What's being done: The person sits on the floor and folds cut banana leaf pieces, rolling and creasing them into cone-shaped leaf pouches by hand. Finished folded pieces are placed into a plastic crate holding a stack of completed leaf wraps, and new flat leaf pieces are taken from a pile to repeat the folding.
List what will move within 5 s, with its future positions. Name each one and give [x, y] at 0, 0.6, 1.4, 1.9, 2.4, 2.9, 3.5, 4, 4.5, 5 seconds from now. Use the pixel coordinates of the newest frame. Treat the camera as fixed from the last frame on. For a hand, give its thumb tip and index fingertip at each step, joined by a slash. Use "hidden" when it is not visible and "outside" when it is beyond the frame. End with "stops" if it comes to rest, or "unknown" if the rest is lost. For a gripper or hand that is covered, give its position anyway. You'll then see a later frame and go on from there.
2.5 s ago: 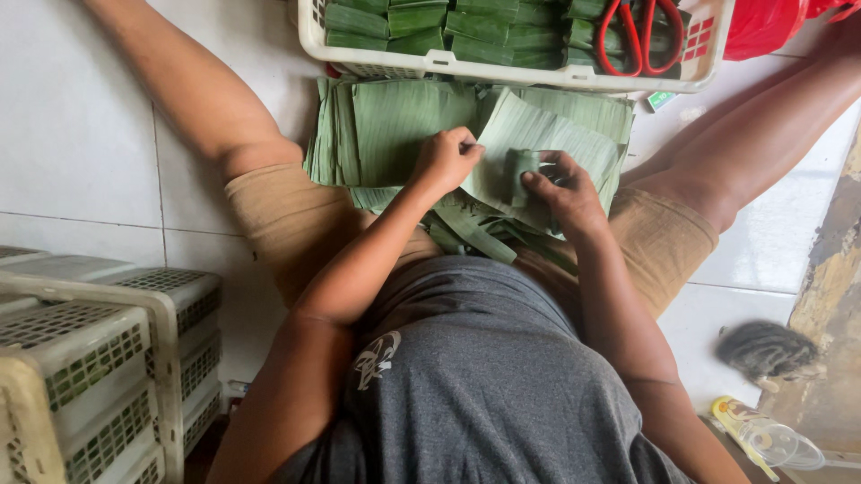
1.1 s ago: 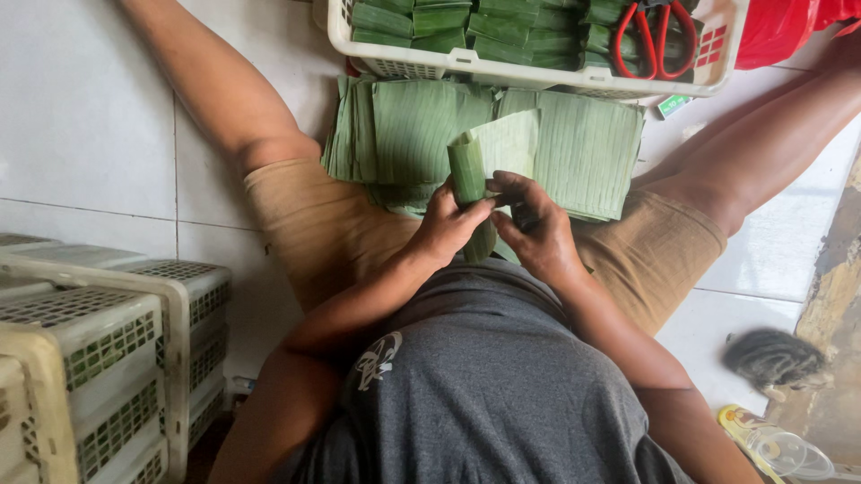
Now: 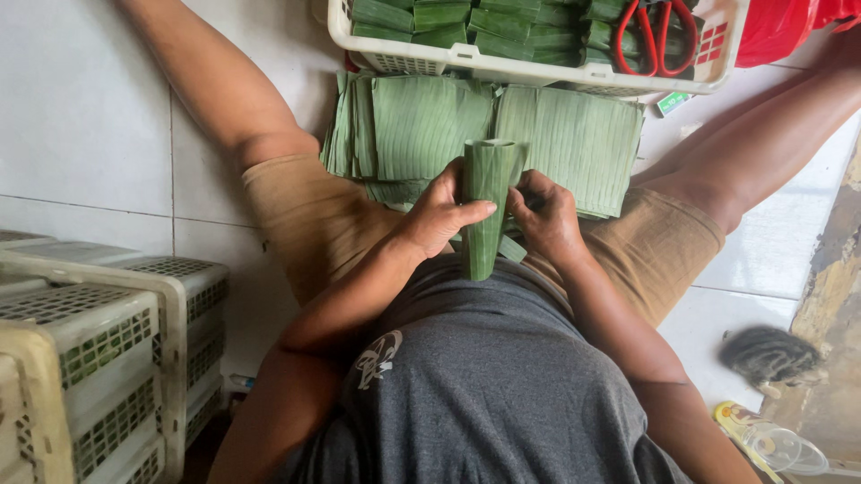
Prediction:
banana leaf wrapper: [487, 204] [494, 222] [488, 240] [492, 236] [491, 241] [486, 229] [458, 255] [447, 266] [470, 242] [490, 184]
small teal stapler: hidden hidden hidden hidden hidden hidden [511, 235] [500, 240] [526, 208] [534, 223]
left hand: [490, 208]/[491, 168] [507, 218]/[501, 172] [483, 194]/[493, 183] [478, 187]/[487, 182] [496, 201]/[488, 195] [480, 178]/[498, 190] [491, 210]/[484, 210] [491, 224]/[481, 220] [481, 196]/[496, 202] [497, 205]/[487, 169]
right hand: [507, 193]/[509, 192] [519, 190]/[515, 184] [507, 200]/[504, 187] [509, 198]/[509, 192] [507, 196]/[510, 189] [515, 190]/[514, 193] [496, 253]/[509, 201] [485, 249]/[507, 227] [512, 212]/[517, 172] [523, 230]/[522, 197]

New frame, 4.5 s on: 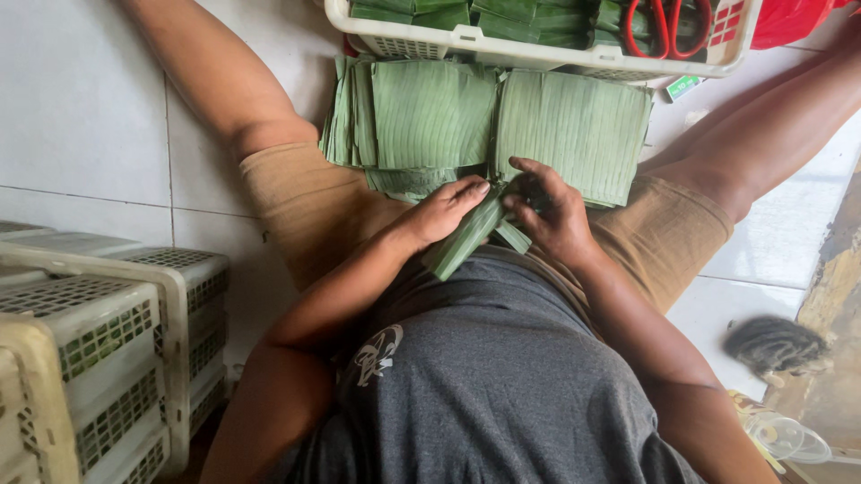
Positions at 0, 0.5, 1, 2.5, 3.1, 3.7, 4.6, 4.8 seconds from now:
banana leaf wrapper: [472, 231] [493, 172] [499, 222] [496, 240] [495, 243] [492, 218] [486, 231] [483, 231]
small teal stapler: [530, 196] [538, 213] hidden hidden hidden hidden hidden hidden
left hand: [484, 184]/[499, 191] [500, 194]/[490, 157] [497, 199]/[498, 186] [489, 211]/[494, 207] [505, 223]/[497, 207] [479, 181]/[495, 185] [490, 190]/[495, 198] [484, 187]/[498, 197]
right hand: [515, 201]/[520, 160] [526, 220]/[525, 185] [522, 197]/[527, 180] [507, 230]/[508, 216] [512, 221]/[516, 205] [519, 191]/[523, 185] [510, 203]/[518, 194] [512, 200]/[518, 201]

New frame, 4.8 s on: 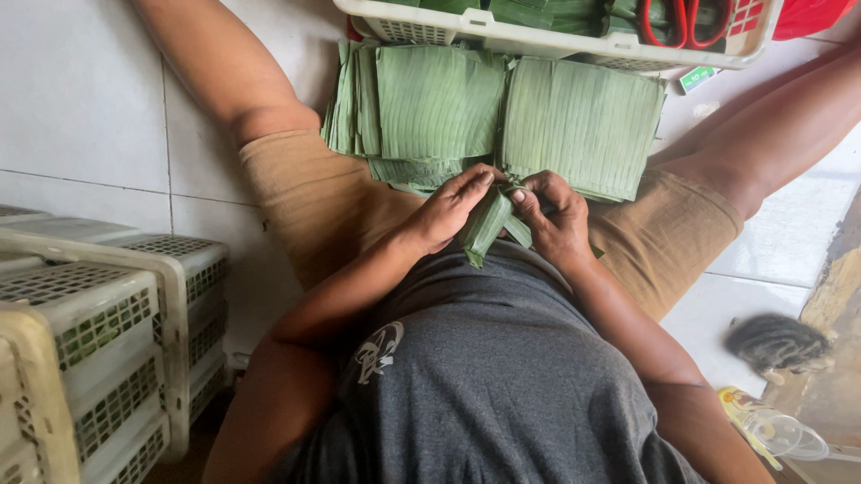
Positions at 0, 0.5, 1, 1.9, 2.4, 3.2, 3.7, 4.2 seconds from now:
banana leaf wrapper: [487, 223] [487, 224] [489, 225] [473, 216] [479, 221] [475, 188] [497, 172] [485, 168]
small teal stapler: hidden hidden hidden hidden [509, 221] [570, 194] [532, 202] hidden
left hand: [489, 178]/[503, 188] [502, 201]/[505, 182] [495, 191]/[506, 164] [476, 179]/[489, 186] [490, 201]/[487, 195] [469, 152]/[489, 157] [488, 141]/[497, 107] [433, 128]/[505, 130]
right hand: [517, 192]/[523, 193] [516, 193]/[523, 192] [517, 192]/[521, 192] [509, 216]/[512, 186] [486, 234]/[502, 192] [571, 177]/[557, 150] [493, 202]/[509, 162] [491, 213]/[517, 192]

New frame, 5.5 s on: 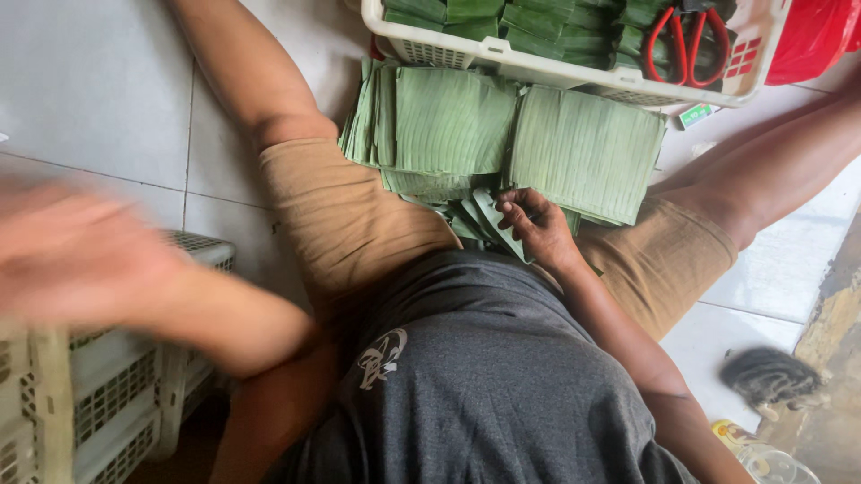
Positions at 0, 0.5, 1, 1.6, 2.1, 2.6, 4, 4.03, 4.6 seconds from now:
dark green banana leaf piece: [439, 121] [437, 117] [515, 176] [514, 194] [503, 188] [492, 183] [507, 162] [507, 162] [518, 175]
narrow banana leaf strip: hidden hidden hidden hidden hidden hidden [501, 171] [501, 173] [520, 189]
left hand: outside [480, 163]/[469, 140] [497, 202]/[494, 207] [509, 181]/[520, 175] [506, 164]/[506, 184] [490, 169]/[492, 178] [494, 146]/[503, 153] [497, 150]/[504, 155] [510, 186]/[523, 174]
right hand: [505, 206]/[502, 201] [519, 198]/[516, 196] [515, 183]/[509, 181] [516, 200]/[508, 197] [525, 193]/[511, 206] [540, 156]/[544, 156] [509, 182]/[517, 157] [510, 183]/[518, 157] [529, 195]/[543, 185]

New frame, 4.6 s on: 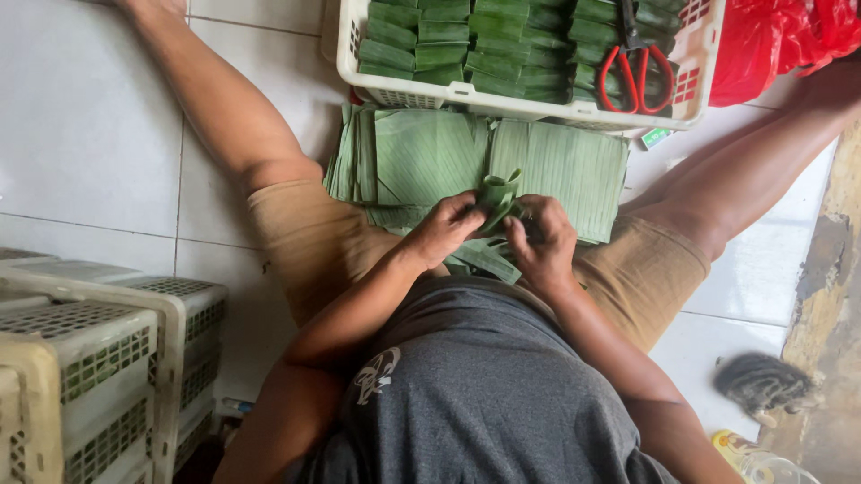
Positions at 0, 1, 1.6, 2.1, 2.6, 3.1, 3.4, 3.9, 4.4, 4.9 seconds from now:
dark green banana leaf piece: [498, 202] [473, 230] [541, 175] [523, 193] [507, 192] hidden hidden hidden hidden hidden
banana leaf wrapper: [560, 172] [560, 172] [560, 172] [545, 175] [530, 166] [499, 204] [496, 208] [483, 202] [485, 203] [490, 234]
left hand: [490, 213]/[502, 201] [478, 240]/[481, 229] [486, 181]/[481, 170] [483, 174]/[475, 170] [477, 190]/[489, 179] [503, 226]/[507, 195] [502, 228]/[502, 207] [496, 224]/[487, 198] [484, 211]/[477, 165] [491, 235]/[486, 195]
right hand: [509, 220]/[521, 210] [489, 244]/[490, 223] [551, 175]/[551, 160] [531, 194]/[531, 185] [519, 193]/[528, 186] [506, 217]/[511, 209] [505, 223]/[498, 216] [500, 240]/[499, 204] [489, 237]/[502, 196] [507, 217]/[508, 199]

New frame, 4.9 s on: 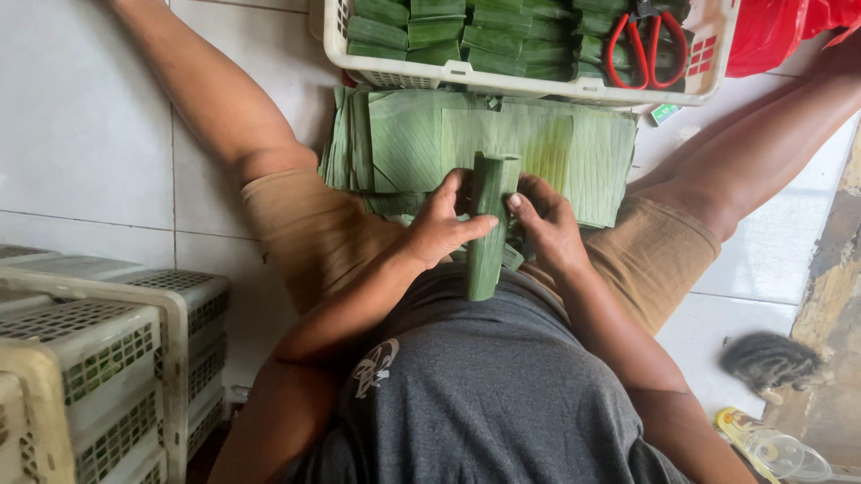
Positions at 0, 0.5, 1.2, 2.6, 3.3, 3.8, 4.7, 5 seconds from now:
banana leaf wrapper: [490, 225] [485, 238] [493, 247] [474, 243] [454, 266] [447, 265] [488, 206] [493, 254]
small teal stapler: hidden hidden hidden [505, 255] [507, 250] [493, 240] hidden hidden
left hand: [493, 220]/[487, 179] [476, 190]/[485, 184] [489, 205]/[499, 193] [484, 190]/[493, 204] [493, 221]/[482, 220] [485, 212]/[478, 214] [495, 215]/[479, 166] [497, 226]/[496, 216]
right hand: [510, 201]/[510, 182] [499, 191]/[498, 194] [510, 213]/[515, 202] [508, 228]/[497, 216] [487, 258]/[499, 214] [485, 244]/[498, 217] [505, 237]/[514, 218] [514, 224]/[520, 210]

